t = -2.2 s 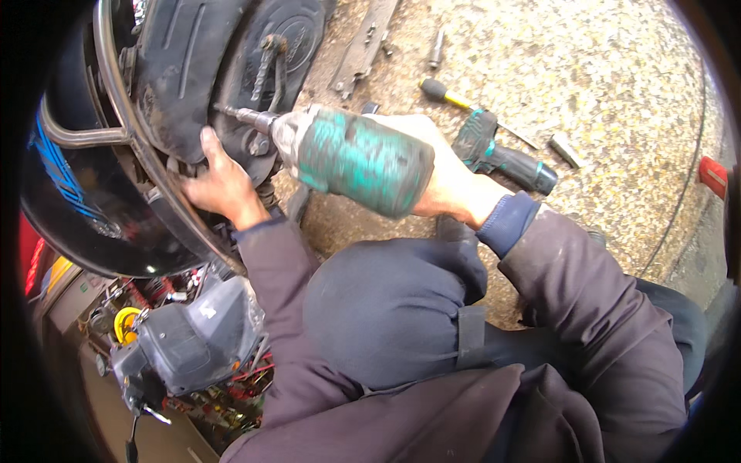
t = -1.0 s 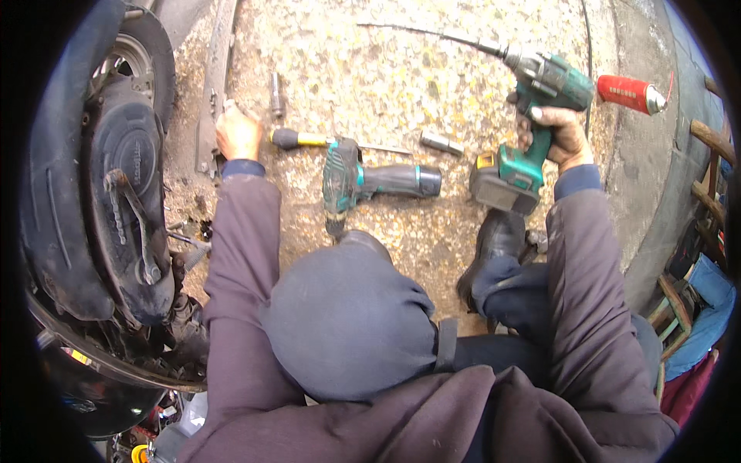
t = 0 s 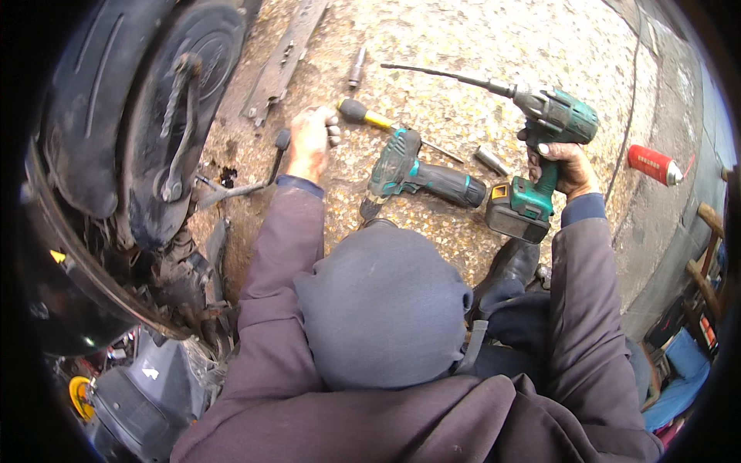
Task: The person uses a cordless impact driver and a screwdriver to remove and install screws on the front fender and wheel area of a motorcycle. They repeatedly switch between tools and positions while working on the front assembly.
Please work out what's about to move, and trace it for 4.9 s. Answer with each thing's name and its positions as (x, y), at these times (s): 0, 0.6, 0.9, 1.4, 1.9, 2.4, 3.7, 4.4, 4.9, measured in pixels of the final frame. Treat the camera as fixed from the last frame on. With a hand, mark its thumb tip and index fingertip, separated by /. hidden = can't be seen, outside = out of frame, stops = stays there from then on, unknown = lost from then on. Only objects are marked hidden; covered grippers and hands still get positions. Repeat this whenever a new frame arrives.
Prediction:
teal cordless impact driver: (548, 145) (514, 141) (511, 149) (554, 139) (503, 88) (444, 61) (335, 76) (283, 15) (255, 22)
long metal extension bit: (449, 75) (398, 113) (389, 110) (416, 106) (443, 88) stops
deep metal socket: (357, 66) (357, 66) (357, 66) (357, 66) (356, 50) outside (241, 18) outside hidden
left hand: (328, 110)/(331, 114) (342, 125)/(352, 130) (371, 93)/(379, 98) (397, 75)/(381, 82) (342, 44)/(350, 47) outside (210, 10)/(226, 1) outside unknown
right hand: (545, 152)/(526, 127) (513, 157)/(496, 133) (503, 170)/(488, 143) (544, 146)/(533, 133) (483, 107)/(475, 92) (405, 96)/(403, 68) (311, 109)/(306, 76) (261, 53)/(257, 45) (245, 56)/(247, 40)

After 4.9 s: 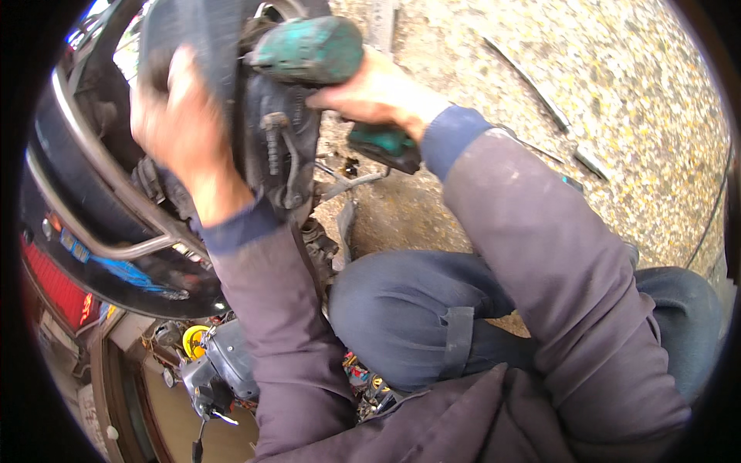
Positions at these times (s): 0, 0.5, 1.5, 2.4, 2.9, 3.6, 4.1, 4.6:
left hand: (180, 45)/(192, 34) outside (261, 21)/outside (256, 20)/outside (262, 19)/outside (259, 19)/outside (258, 19)/outside (252, 14)/outside
right hand: (321, 99)/(320, 78) (318, 105)/(310, 72) (315, 116)/(305, 74) (324, 109)/(321, 87) (318, 110)/(308, 86) (311, 106)/(308, 86) stops

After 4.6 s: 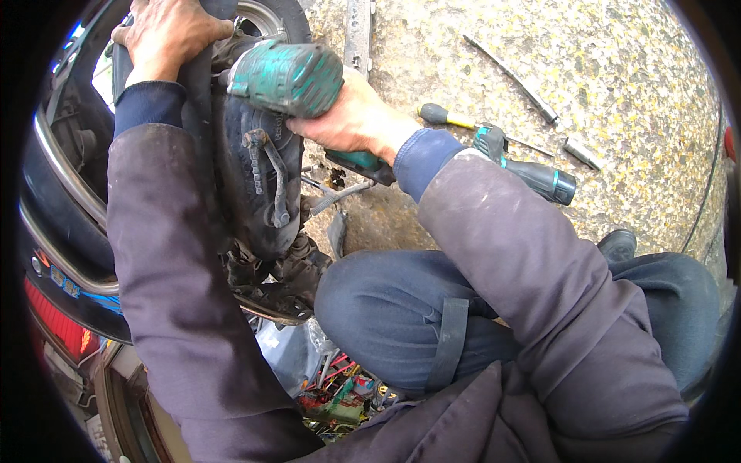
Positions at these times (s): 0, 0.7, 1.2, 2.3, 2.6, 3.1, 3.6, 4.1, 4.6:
teal cordless impact driver: (292, 83) (280, 85) (368, 68) (617, 51) stops
left hand: (225, 28)/outside (226, 30)/outside (211, 26)/outside (209, 105)/(141, 68) (211, 99)/(148, 67) (197, 106)/(134, 74) (204, 100)/(143, 64) (213, 97)/(151, 67) (245, 242)/(234, 237)
right hand: (296, 117)/(290, 98) (285, 118)/(289, 100) (332, 95)/(333, 93) (236, 74)/(237, 57) (221, 87)/(226, 76) (248, 71)/(258, 64) (233, 85)/(240, 73) (224, 84)/(220, 67) (317, 46)/(328, 43)

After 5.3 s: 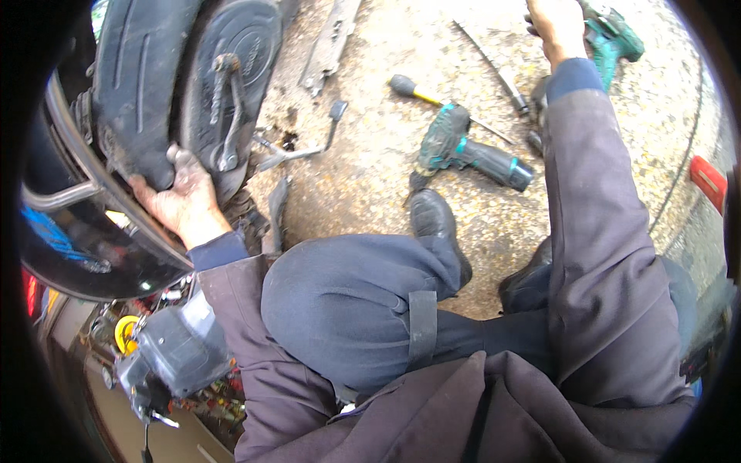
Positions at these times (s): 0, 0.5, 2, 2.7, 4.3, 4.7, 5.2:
teal cordless impact driver: (604, 52) (599, 66) (425, 141) (337, 229) (302, 194) (309, 174) (291, 193)
long metal extension bit: (492, 67) (492, 67) (319, 98) (228, 161) (215, 151) (211, 144) (212, 157)
deep metal socket: hidden outside hidden (569, 141) stops
left hand: (129, 178)/(149, 151) (358, 83)/(359, 77) (278, 67)/(285, 79) (194, 139)/(198, 150) (188, 120)/(205, 118) (167, 150)/(189, 133) (142, 164)/(153, 153)
right hand: outside (598, 43)/(612, 50) (468, 131)/(485, 76) (345, 206)/(341, 161) (304, 228)/(308, 193) (305, 215)/(304, 182) (301, 227)/(302, 195)

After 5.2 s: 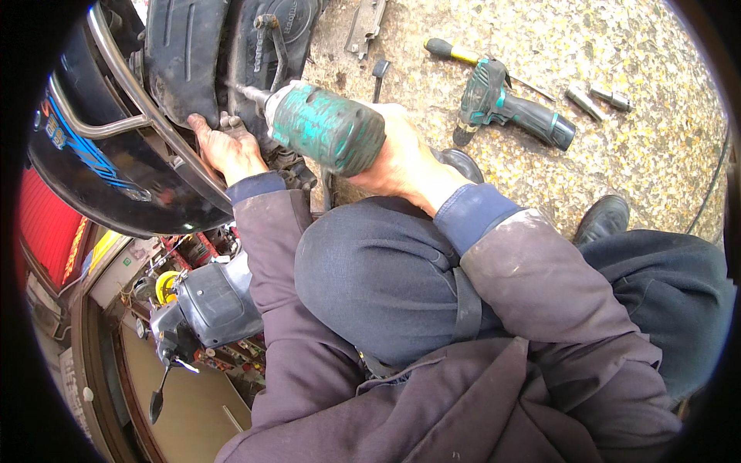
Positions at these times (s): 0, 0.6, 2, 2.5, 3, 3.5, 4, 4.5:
teal cordless impact driver: (324, 127) (323, 113) (341, 127) (336, 137) (340, 106) (436, 55) (583, 47) (510, 63)
long metal extension bit: (251, 94) (244, 89) (245, 84) (244, 87) (254, 81) (277, 54) outside (430, 101)
left hand: (191, 116)/(203, 107) (174, 116)/(205, 111) (189, 112)/(210, 110) (190, 112)/(212, 109) (228, 87)/(245, 80) (242, 62)/(257, 56) outside (425, 93)/(437, 97)
right hand: (331, 159)/(333, 129) (333, 149)/(333, 121) (347, 150)/(334, 102) (345, 147)/(337, 105) (350, 120)/(356, 93) (412, 99)/(402, 62) (572, 61)/(562, 56) (522, 97)/(518, 72)

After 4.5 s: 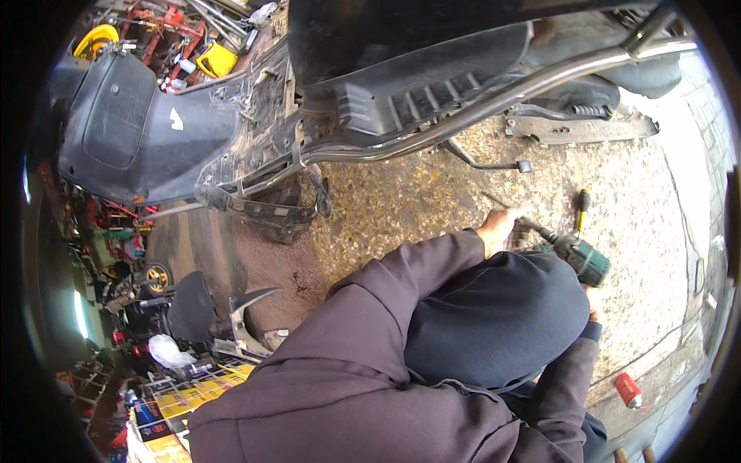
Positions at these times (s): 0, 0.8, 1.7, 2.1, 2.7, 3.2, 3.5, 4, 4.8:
teal cordless impact driver: (581, 259) (576, 256) (654, 236) (674, 254) (653, 302) (648, 292) (649, 291) (630, 282) (596, 265)
long metal extension bit: (519, 216) (513, 213) (592, 166) (616, 180) (653, 192) (646, 194) (648, 193) (639, 179) (626, 157)
left hand: (522, 210)/(526, 221) (477, 230)/(472, 241) (246, 69)/(251, 67) (368, 98)/(389, 48) (615, 99)/(628, 107) (612, 92)/(625, 101) (613, 89)/(627, 99) (619, 91)/(628, 97) (618, 81)/(625, 90)
right hand: (573, 280)/(574, 263) (571, 280)/(571, 265) (643, 240)/(637, 229) (665, 264)/(659, 243) (650, 309)/(643, 283) (642, 299)/(639, 276) (644, 296)/(640, 275) (612, 292)/(625, 277) (587, 291)/(595, 267)

